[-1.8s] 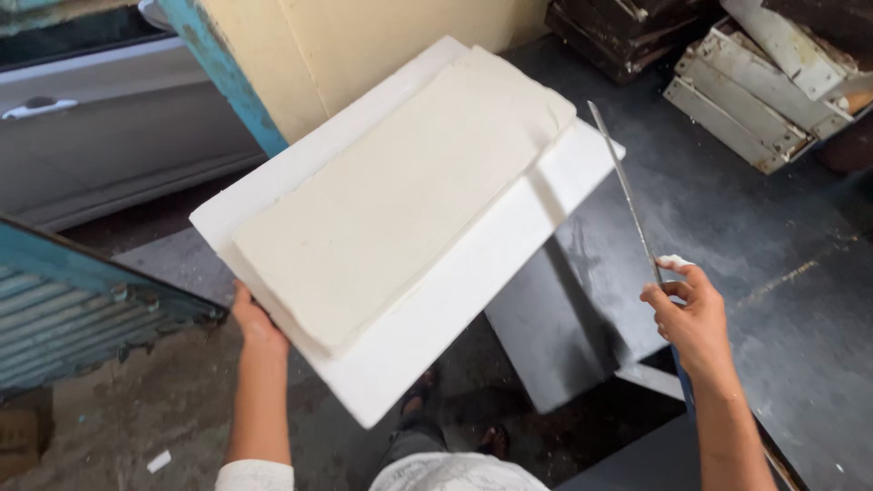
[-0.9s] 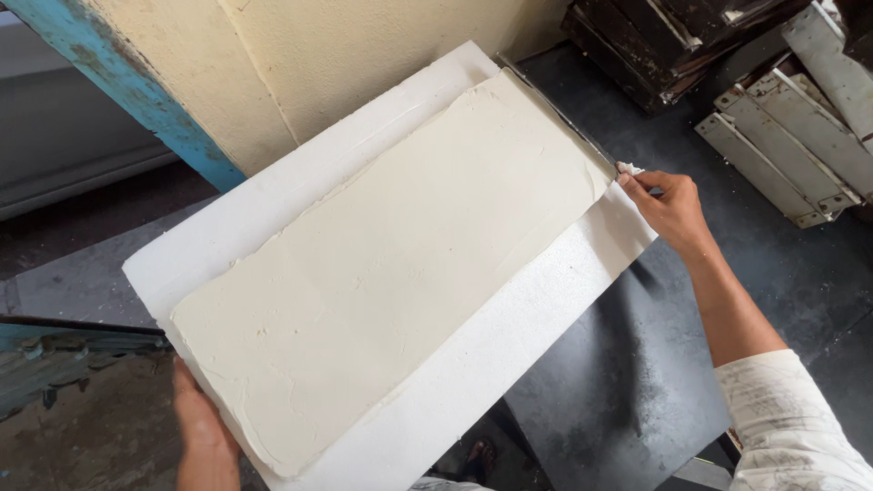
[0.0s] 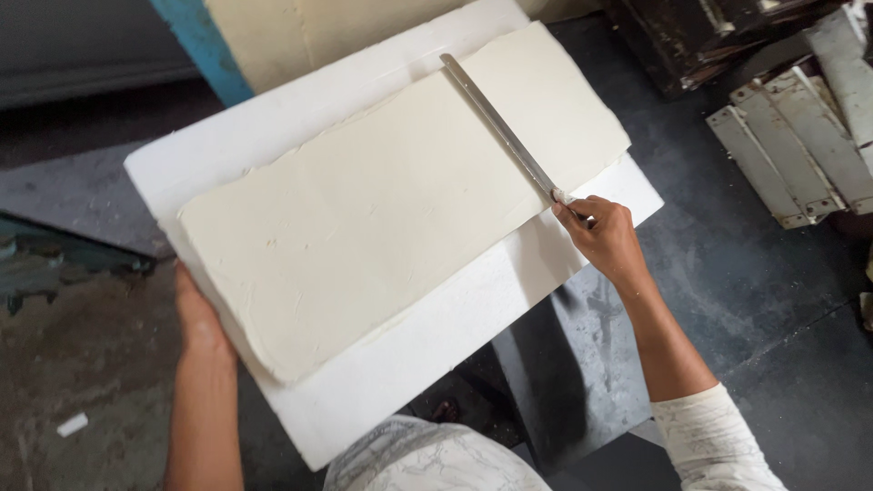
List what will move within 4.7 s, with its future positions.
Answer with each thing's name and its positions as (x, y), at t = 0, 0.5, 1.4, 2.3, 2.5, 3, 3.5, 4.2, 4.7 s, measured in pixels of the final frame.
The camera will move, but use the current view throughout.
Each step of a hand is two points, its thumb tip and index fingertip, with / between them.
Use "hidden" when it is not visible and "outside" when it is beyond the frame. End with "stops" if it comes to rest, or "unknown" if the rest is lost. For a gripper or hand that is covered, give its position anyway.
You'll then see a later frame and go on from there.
white frosted rectangular cake on foam board: (402, 202) (414, 179) (398, 209) (391, 206) (391, 204) (392, 187) (403, 176) (420, 170) (422, 178)
long serrated knife with blue handle: (532, 168) (432, 228) (616, 118) (579, 137) (550, 150) (471, 193) (399, 239) (327, 293) (315, 352)
left hand: (178, 261)/(223, 235) (173, 244)/(221, 225) (177, 259)/(217, 247) (174, 273)/(212, 253) (175, 272)/(219, 246) (163, 258)/(214, 231) (168, 250)/(219, 227) (190, 248)/(239, 229) (181, 248)/(222, 227)
right hand: (555, 209)/(560, 212) (461, 279)/(459, 274) (637, 152)/(640, 162) (600, 171)/(603, 176) (571, 185)/(577, 193) (494, 232)/(506, 241) (427, 284)/(439, 289) (363, 343)/(376, 341) (353, 396)/(372, 408)

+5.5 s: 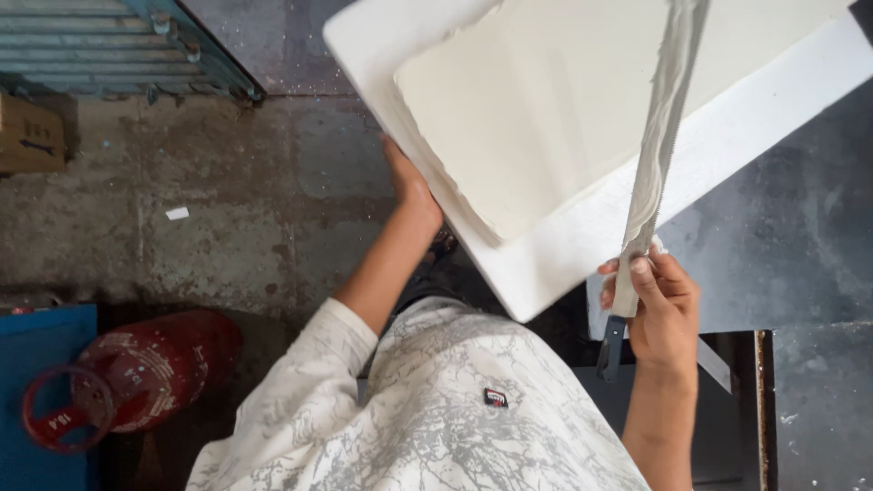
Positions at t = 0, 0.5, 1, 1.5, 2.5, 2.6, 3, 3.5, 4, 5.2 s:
white frosted rectangular cake on foam board: (600, 75) (667, 105) (759, 90) (759, 90) (693, 86) (683, 92) (727, 138) (742, 138) (765, 150) outside
long serrated knife with blue handle: (647, 198) outside outside outside outside outside (855, 276) (799, 131) (757, 117) outside
left hand: (383, 139)/(422, 125) (506, 260)/(513, 279) (780, 411)/(693, 411) (746, 457)/(660, 430) (507, 13)/(479, 10) (498, 34)/(490, 60) (583, 223)/(548, 217) (590, 214)/(563, 169) (591, 210)/(565, 165) (778, 415)/(720, 427)
right hand: (636, 261)/(625, 248) (786, 333)/(813, 305) outside unknown

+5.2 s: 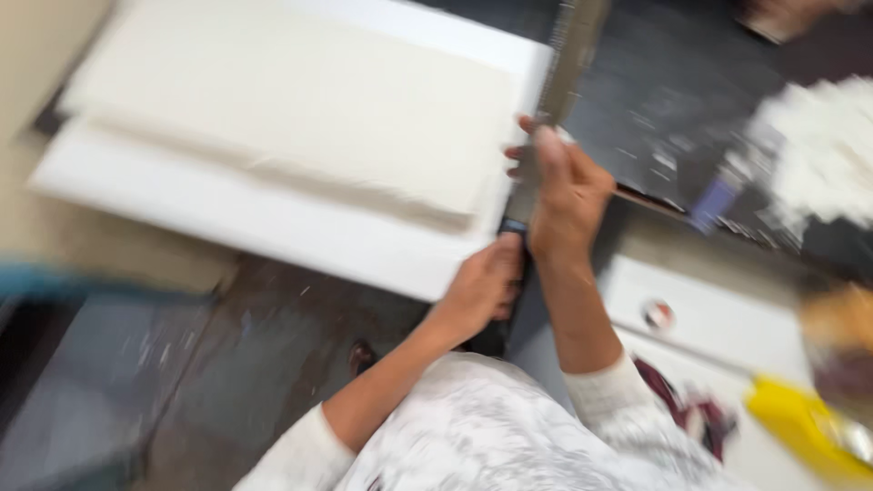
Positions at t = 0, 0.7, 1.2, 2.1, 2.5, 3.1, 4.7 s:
long serrated knife with blue handle: (548, 123) (631, 208) (392, 142) (431, 161) (472, 211) (489, 248) (656, 255)
left hand: (509, 238)/(516, 274) (534, 291)/(509, 317) (413, 275)/(393, 254) (389, 276)/(379, 250) (372, 275)/(363, 252) (357, 275)/(345, 254) (528, 317)/(515, 331)
right hand: (551, 137)/(535, 122) (746, 148)/(732, 141) (425, 170)/(420, 142) (475, 176)/(451, 167) (498, 223)/(496, 219) (525, 272)/(520, 258) outside

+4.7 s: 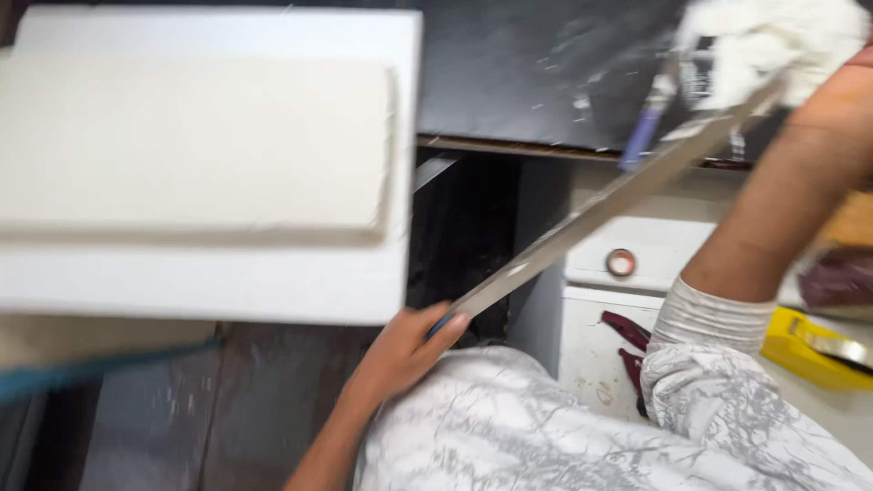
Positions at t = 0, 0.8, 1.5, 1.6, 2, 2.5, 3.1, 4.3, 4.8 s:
long serrated knife with blue handle: (580, 225) (612, 189) (647, 142) (660, 178) (739, 166) (669, 122) (493, 77) (438, 114) (368, 88)
left hand: (466, 318)/(463, 331) (530, 270)/(517, 277) (588, 279)/(574, 251) (584, 296)/(573, 260) (542, 297)/(529, 264) (522, 293)/(511, 259) (399, 304)/(384, 279) (353, 294)/(351, 286) (353, 294)/(352, 285)
right hand: outside (764, 137)/(829, 152) (644, 152)/(648, 132) (664, 152)/(677, 128) (732, 222)/(748, 199) (696, 160)/(691, 141) (514, 75)/(500, 72) (488, 104)/(463, 109) (409, 97)/(381, 95)

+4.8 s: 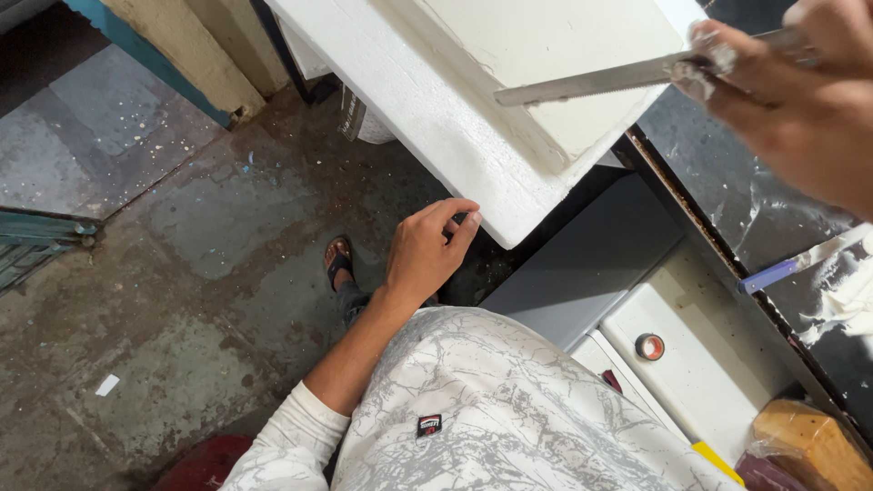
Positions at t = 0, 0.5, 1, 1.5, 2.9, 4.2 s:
white frosted rectangular cake on foam board: (525, 41) (525, 41) (525, 41) (525, 41) (525, 41) outside
long serrated knife with blue handle: (696, 64) (783, 48) (824, 271) (798, 281) (657, 186) (407, 88)
left hand: (476, 216)/(472, 207) (457, 195)/(428, 187) (607, 324)/(576, 303) (657, 301)/(607, 313) outside (273, 92)/(293, 108)
right hand: (724, 103)/(698, 80) (795, 99)/(787, 65) (812, 264)/(848, 249) outside (623, 202)/(669, 175) (382, 145)/(405, 134)

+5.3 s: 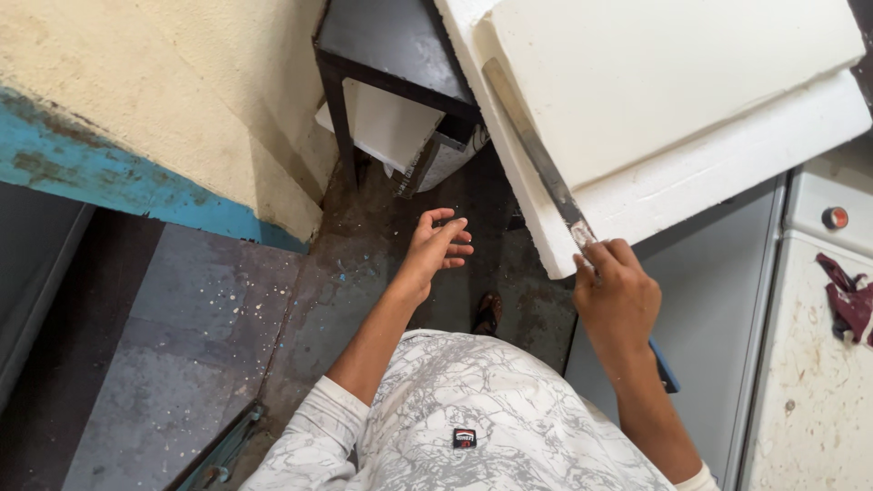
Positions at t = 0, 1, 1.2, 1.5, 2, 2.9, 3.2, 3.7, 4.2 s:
white frosted rectangular cake on foam board: (668, 68) (614, 63) (606, 65) (642, 53) outside outside (805, 2) (757, 64) (781, 62)
long serrated knife with blue handle: (573, 218) (682, 209) (701, 225) (783, 213) outside outside outside (803, 127) (789, 106)
left hand: (463, 222)/(453, 215) (553, 301)/(524, 280) (571, 267)/(551, 247) (543, 220)/(550, 217) (450, 172)/(447, 180) (739, 168)/(710, 176) (663, 224)/(641, 226) (493, 224)/(467, 228) (484, 237)/(477, 239)
right hand: (577, 257)/(585, 248) (689, 252)/(680, 220) (711, 255)/(699, 222) (790, 248)/(775, 221) outside outside outside (862, 116)/(841, 117) (845, 85)/(821, 95)

